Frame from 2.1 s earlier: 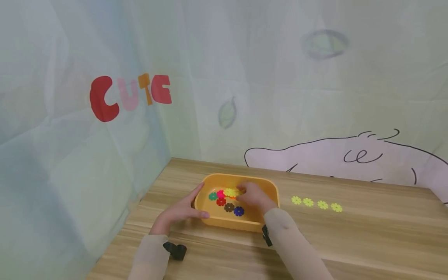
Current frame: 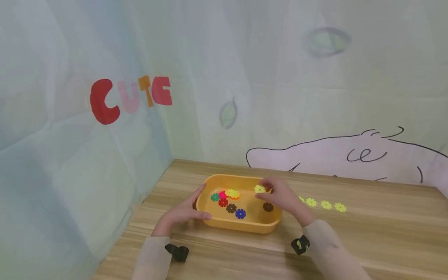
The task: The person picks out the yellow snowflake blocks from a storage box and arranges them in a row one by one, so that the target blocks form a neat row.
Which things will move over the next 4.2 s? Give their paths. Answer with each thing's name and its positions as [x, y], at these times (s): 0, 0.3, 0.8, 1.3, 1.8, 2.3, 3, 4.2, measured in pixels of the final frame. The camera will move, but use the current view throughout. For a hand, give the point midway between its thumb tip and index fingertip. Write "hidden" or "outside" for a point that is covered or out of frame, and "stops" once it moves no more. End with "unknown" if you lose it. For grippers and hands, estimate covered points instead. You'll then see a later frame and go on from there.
yellow snowflake block: [260, 189] [288, 188] [334, 197] [354, 206] [353, 208] stops
right hand: [249, 189] [276, 186] [320, 195] [342, 203] [341, 206] [340, 206] [313, 187] [234, 183]

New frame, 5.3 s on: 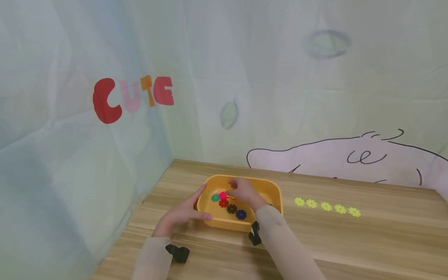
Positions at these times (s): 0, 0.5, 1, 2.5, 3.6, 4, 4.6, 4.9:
yellow snowflake block: hidden hidden [230, 196] [254, 185] [357, 199] [369, 206] [368, 212] [367, 212]
right hand: [219, 186] [220, 190] [220, 198] [241, 185] [341, 196] [353, 203] [354, 210] [354, 210]

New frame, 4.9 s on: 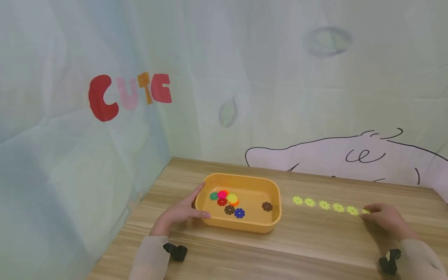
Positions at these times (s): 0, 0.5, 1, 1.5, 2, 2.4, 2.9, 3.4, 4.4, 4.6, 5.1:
right hand: [352, 209] [351, 202] [321, 184] [278, 178] [246, 183] [231, 185] [222, 189] [222, 194] [222, 199] stops

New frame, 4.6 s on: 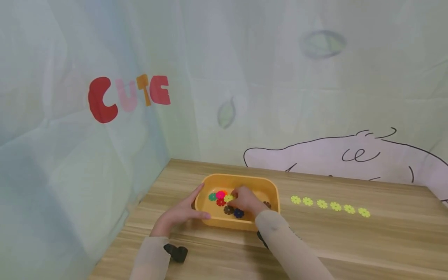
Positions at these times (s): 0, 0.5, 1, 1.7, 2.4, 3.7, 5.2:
yellow snowflake block: [228, 198] [228, 198] [228, 199] [231, 194] [260, 192] [369, 199] [378, 212]
right hand: [221, 199] [219, 199] [219, 200] [221, 195] [249, 192] [356, 196] [367, 208]

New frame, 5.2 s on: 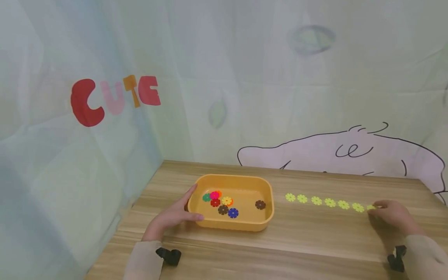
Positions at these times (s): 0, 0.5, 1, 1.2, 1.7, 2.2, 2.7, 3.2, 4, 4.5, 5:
right hand: [361, 203] [336, 181] [286, 174] [269, 175] [230, 182] [216, 190] [216, 194] [217, 198] stops

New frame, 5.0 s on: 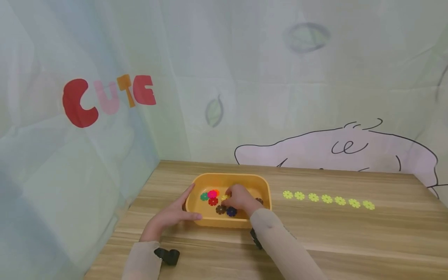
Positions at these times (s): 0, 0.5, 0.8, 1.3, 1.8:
yellow snowflake block: [225, 198] [224, 196] [226, 194] [247, 192] hidden
right hand: [215, 199] [214, 197] [214, 195] [236, 193] unknown

